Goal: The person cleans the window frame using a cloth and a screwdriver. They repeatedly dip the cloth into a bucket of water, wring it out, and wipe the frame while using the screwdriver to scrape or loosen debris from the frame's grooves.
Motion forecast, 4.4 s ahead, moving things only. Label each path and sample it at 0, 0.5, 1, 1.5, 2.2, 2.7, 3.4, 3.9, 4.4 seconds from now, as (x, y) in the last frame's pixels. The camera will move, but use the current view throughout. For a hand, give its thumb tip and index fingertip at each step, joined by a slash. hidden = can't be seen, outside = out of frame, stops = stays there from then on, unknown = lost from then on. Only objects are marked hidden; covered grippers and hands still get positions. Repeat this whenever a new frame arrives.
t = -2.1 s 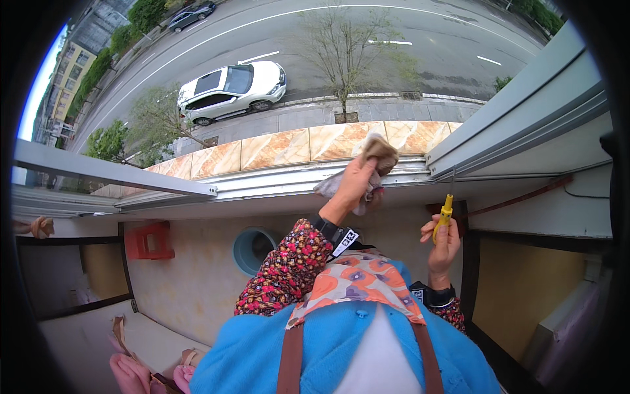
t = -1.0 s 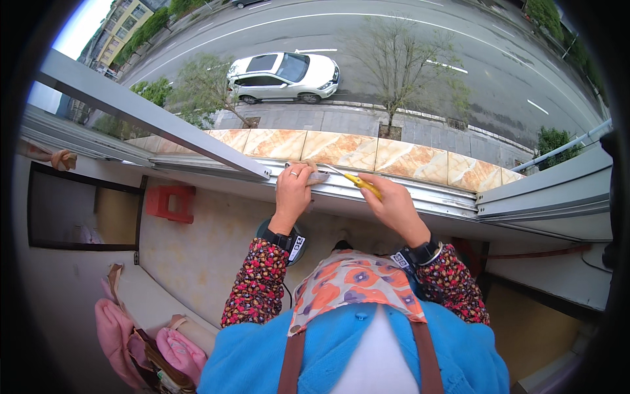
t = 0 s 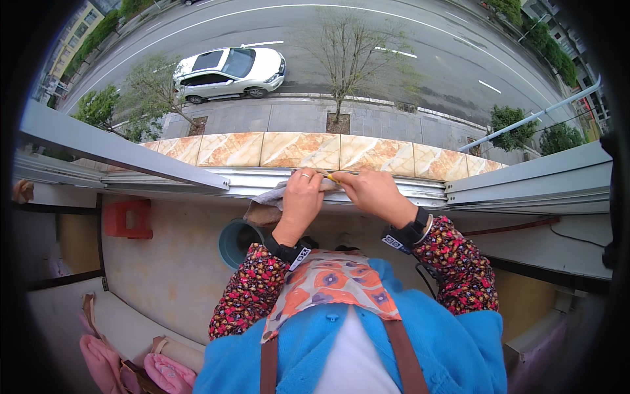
beige-gray cloth: (278, 199) (388, 197) (348, 191) (253, 180) (397, 194) (418, 198) (245, 206) stops
yellow-handled screwdriver: (332, 177) (444, 188) (370, 181) (251, 170) (408, 190) (433, 192) (264, 192) (256, 192) (249, 195)
left hand: (318, 190)/(321, 177) (428, 202)/(433, 194) (337, 202)/(346, 187) (251, 188)/(245, 171) (392, 205)/(399, 189) (404, 203)/(413, 192) (237, 214)/(234, 201) (240, 226)/(243, 212) (237, 220)/(239, 201)
right hand: (344, 185)/(339, 177) (450, 203)/(444, 189) (378, 188)/(373, 178) (261, 177)/(258, 168) (416, 201)/(413, 189) (438, 197)/(434, 189) (274, 194)/(268, 188) (268, 193)/(261, 189) (264, 198)/(258, 194)

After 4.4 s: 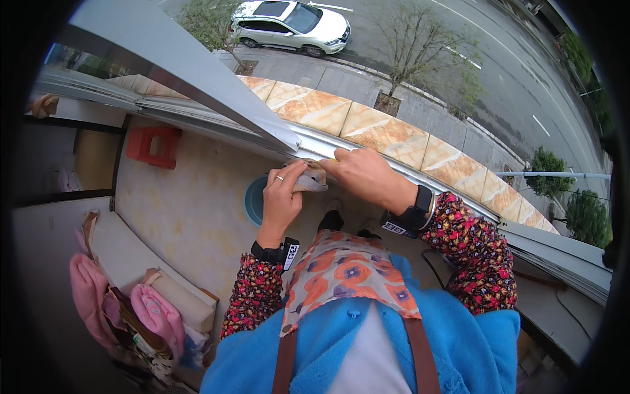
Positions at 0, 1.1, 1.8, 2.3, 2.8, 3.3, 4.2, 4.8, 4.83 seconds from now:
beige-gray cloth: (309, 177) (457, 237) (443, 234) (475, 253) (428, 226) (415, 235) (412, 200) (374, 190) (374, 190)
yellow-handled screwdriver: (321, 164) hidden (464, 230) (499, 258) (481, 273) (455, 243) (431, 201) (397, 177) (393, 178)
left hand: (295, 186)/(304, 167) (443, 237)/(456, 230) (423, 236)/(442, 228) (461, 260)/(472, 257) (421, 197)/(439, 207) (402, 205)/(425, 209) (390, 202)/(391, 188) (356, 186)/(359, 176) (355, 186)/(358, 175)
right hand: (337, 174)/(330, 166) (477, 250)/(471, 234) (475, 245)/(470, 230) (497, 272)/(500, 259) (473, 279)/(480, 271) (441, 242)/(443, 241) (437, 214)/(434, 200) (399, 190)/(395, 174) (395, 189)/(390, 172)

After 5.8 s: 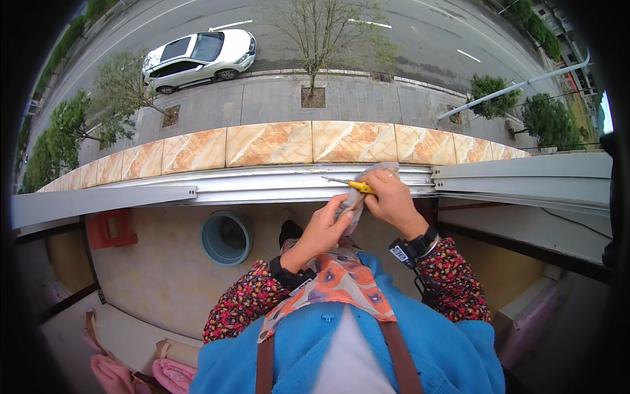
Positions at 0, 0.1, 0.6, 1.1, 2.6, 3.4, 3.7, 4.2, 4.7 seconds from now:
beige-gray cloth: (356, 197) (391, 198) (322, 209) (236, 218) (342, 205) (374, 198) (356, 209) (333, 223) (318, 239)
yellow-handled screwdriver: (358, 185) (393, 184) (330, 185) (233, 203) (367, 207) (401, 205) (399, 223) (398, 226) (353, 217)
left hand: (349, 216)/(347, 200) (382, 215)/(381, 196) (311, 223)/(314, 210) (226, 221)/(226, 213) (327, 218)/(329, 208) (358, 215)/(364, 200) (349, 223)/(349, 211) (322, 237)/(317, 237) (316, 255)/(301, 254)
right hand: (369, 192)/(364, 182) (400, 191)/(396, 180) (342, 194)/(337, 182) (252, 205)/(238, 194) (375, 223)/(358, 202) (405, 224)/(402, 205) (396, 230)/(405, 206) (394, 231)/(397, 219) (337, 230)/(333, 219)

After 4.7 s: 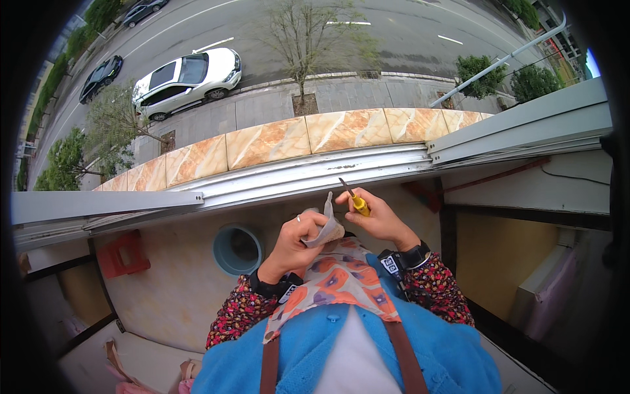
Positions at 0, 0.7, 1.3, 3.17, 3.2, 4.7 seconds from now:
beige-gray cloth: (326, 226) (267, 217) (271, 217) (335, 180) (349, 176) (267, 199)
yellow-handled screwdriver: (357, 202) (345, 194) (329, 160) hidden hidden (284, 165)
left hand: (325, 242)/(310, 242) (232, 210)/(249, 194) (216, 227)/(239, 206) (320, 191)/(332, 177) (335, 188)/(347, 176) (230, 218)/(250, 213)
right hand: (344, 217)/(338, 206) (329, 214)/(332, 207) (315, 175)/(319, 168) (357, 175)/(343, 161) (371, 174)/(356, 160) (290, 169)/(281, 163)

